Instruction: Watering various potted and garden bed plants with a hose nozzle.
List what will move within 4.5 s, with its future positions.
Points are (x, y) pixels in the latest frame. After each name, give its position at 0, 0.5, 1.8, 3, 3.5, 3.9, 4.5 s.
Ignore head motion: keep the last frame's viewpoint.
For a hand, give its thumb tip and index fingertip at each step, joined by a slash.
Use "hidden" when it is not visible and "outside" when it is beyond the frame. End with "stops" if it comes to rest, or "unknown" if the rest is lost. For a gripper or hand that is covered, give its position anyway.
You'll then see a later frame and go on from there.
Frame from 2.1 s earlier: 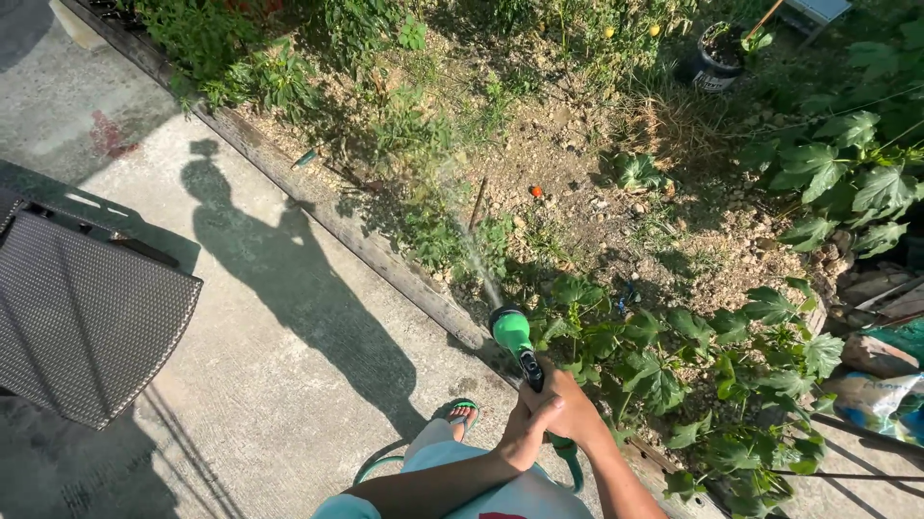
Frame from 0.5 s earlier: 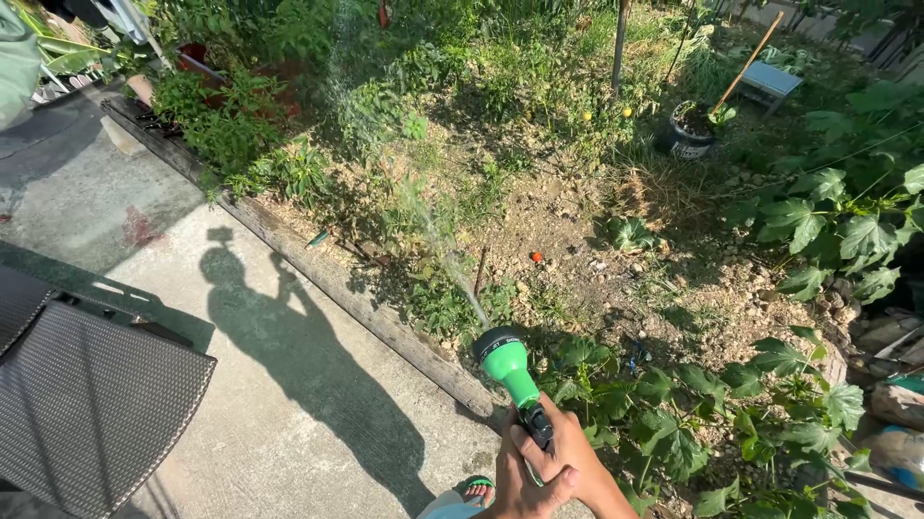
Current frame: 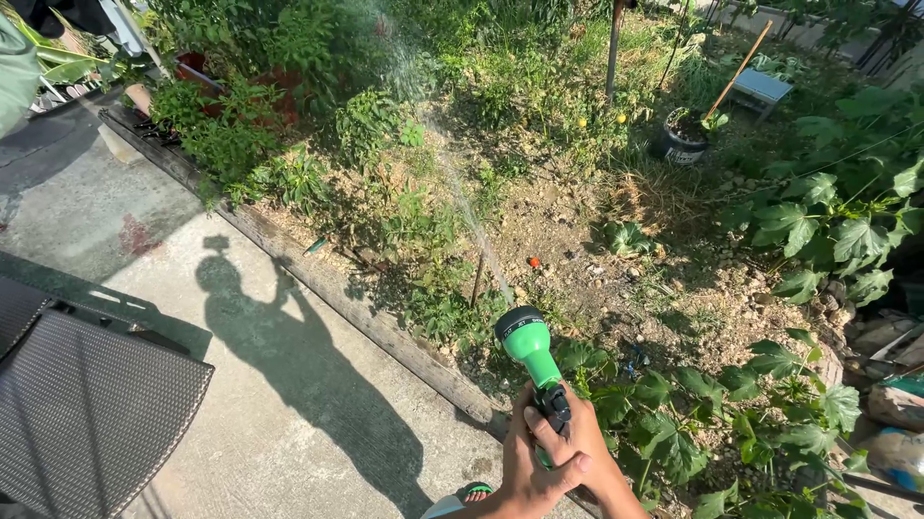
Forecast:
green spray nozzle on garden hose: (539, 365) (538, 361) (471, 380) (551, 384) (589, 396) (606, 407) (622, 416)
left hand: (582, 463)/(532, 382) (583, 462)/(533, 378) (536, 471)/(489, 396) (573, 481)/(560, 408) (599, 494)/(592, 415) (615, 506)/(609, 427) (620, 513)/(625, 446)
right hand: (531, 414)/(538, 399) (531, 410)/(540, 399) (481, 437)/(484, 412) (541, 430)/(554, 412) (568, 442)/(579, 422) (586, 450)/(603, 434) (592, 462)/(613, 444)

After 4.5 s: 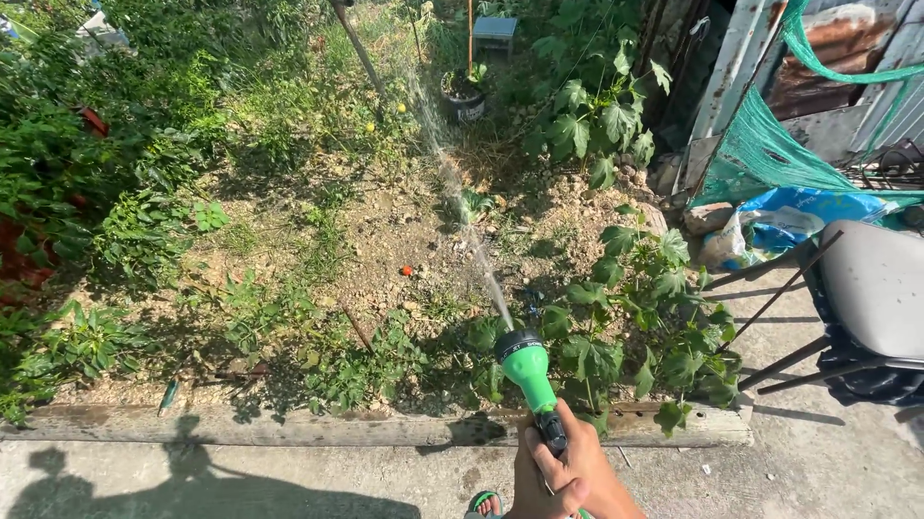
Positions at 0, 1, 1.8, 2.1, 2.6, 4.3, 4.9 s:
green spray nozzle on garden hose: (534, 386) (573, 387) (599, 389) (601, 392) (654, 400) (799, 420) outside
left hand: (575, 479)/(551, 408) (599, 486)/(582, 414) (616, 492)/(607, 426) (619, 495)/(612, 430) (628, 497)/(624, 433) (428, 516)/(405, 515) outside
right hand: (534, 443)/(542, 412) (560, 433)/(577, 421) (579, 433)/(594, 426) (585, 436)/(600, 424) (627, 444)/(638, 428) (788, 474)/(785, 458) outside

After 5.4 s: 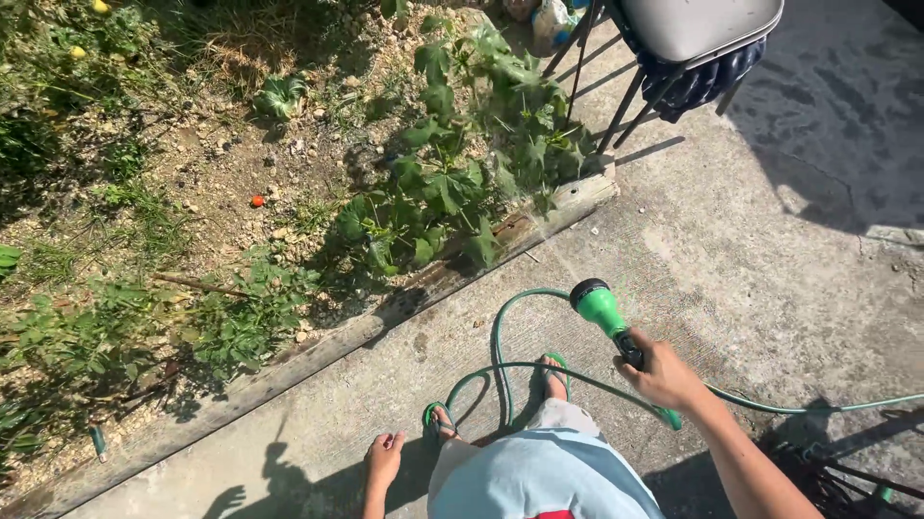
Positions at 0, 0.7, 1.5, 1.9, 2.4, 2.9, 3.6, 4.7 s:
green spray nozzle on garden hose: (609, 317) (646, 326) (609, 331) (556, 338) (461, 347) (504, 331) (837, 225) outside
left hand: (405, 423)/(397, 430) (527, 363)/(512, 354) (436, 376)/(424, 369) (410, 388)/(399, 382) (411, 325)/(422, 323) (488, 285)/(500, 297) (899, 176)/(894, 184) outside/(914, 75)
right hand: (619, 357)/(627, 345) (665, 366)/(665, 350) (617, 371)/(622, 357) (570, 375)/(574, 362) (491, 387)/(479, 347) (528, 374)/(517, 323) (800, 283)/(819, 240) outside

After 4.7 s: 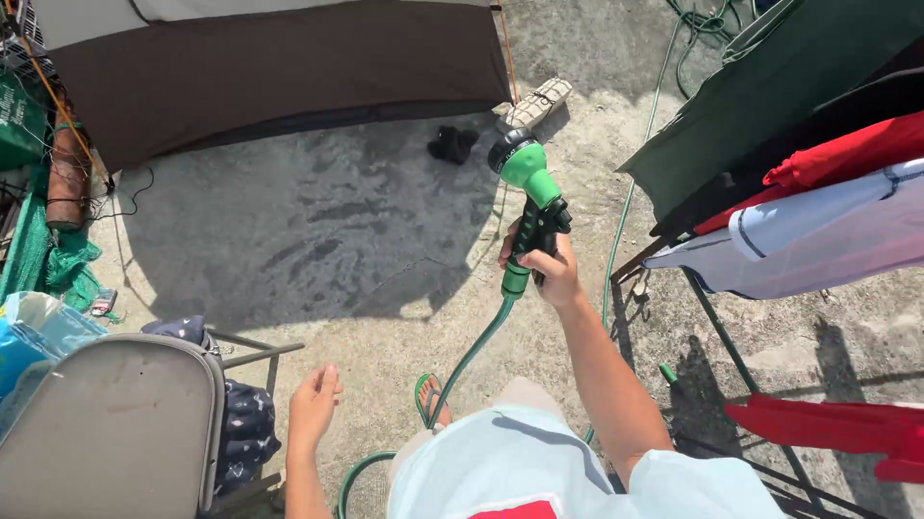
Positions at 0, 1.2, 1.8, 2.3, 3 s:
green spray nozzle on garden hose: (537, 187) outside outside outside outside
left hand: (335, 368)/(339, 369) outside outside outside outside
right hand: (527, 264)/(516, 233) (620, 1)/outside outside outside outside

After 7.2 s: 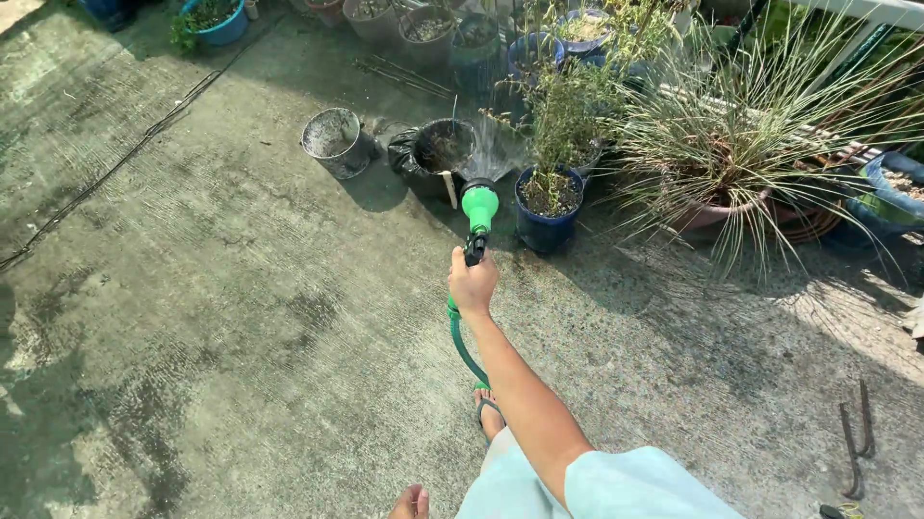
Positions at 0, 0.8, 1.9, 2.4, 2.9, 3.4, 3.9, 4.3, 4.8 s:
green spray nozzle on garden hose: (479, 219) (550, 299) (685, 327) (608, 300) (535, 266) (516, 260) (503, 267) (489, 280) (473, 299)
right hand: (459, 249)/(463, 260) (529, 321)/(525, 338) (651, 337)/(641, 350) (588, 322)/(586, 334) (521, 294)/(519, 299) (501, 289)/(499, 295) (489, 295)/(490, 302) (479, 309)/(480, 313) (467, 329)/(473, 338)

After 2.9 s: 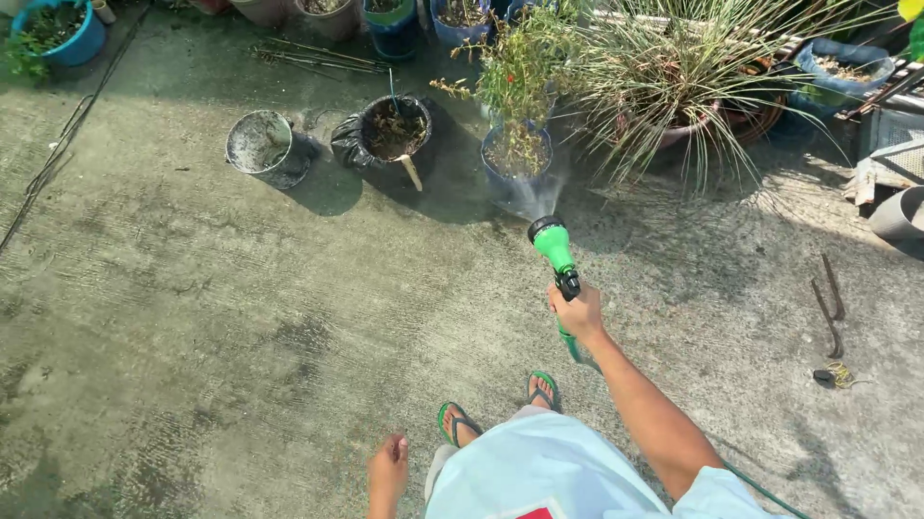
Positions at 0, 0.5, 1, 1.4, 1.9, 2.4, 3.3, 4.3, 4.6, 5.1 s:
green spray nozzle on garden hose: (557, 254) (539, 254) (529, 266) (521, 284) (512, 309) (480, 377) outside outside outside outside
left hand: (403, 436)/(401, 435) (408, 429)/(405, 428) (411, 424)/(408, 426) (423, 427)/(422, 428) (441, 466)/(440, 465) outside outside outside outside outside
right hand: (551, 286)/(549, 290) (533, 288)/(531, 294) (524, 299)/(525, 305) (520, 317)/(521, 319) (515, 341)/(523, 347) (499, 418)/(500, 418) outside outside outside outside

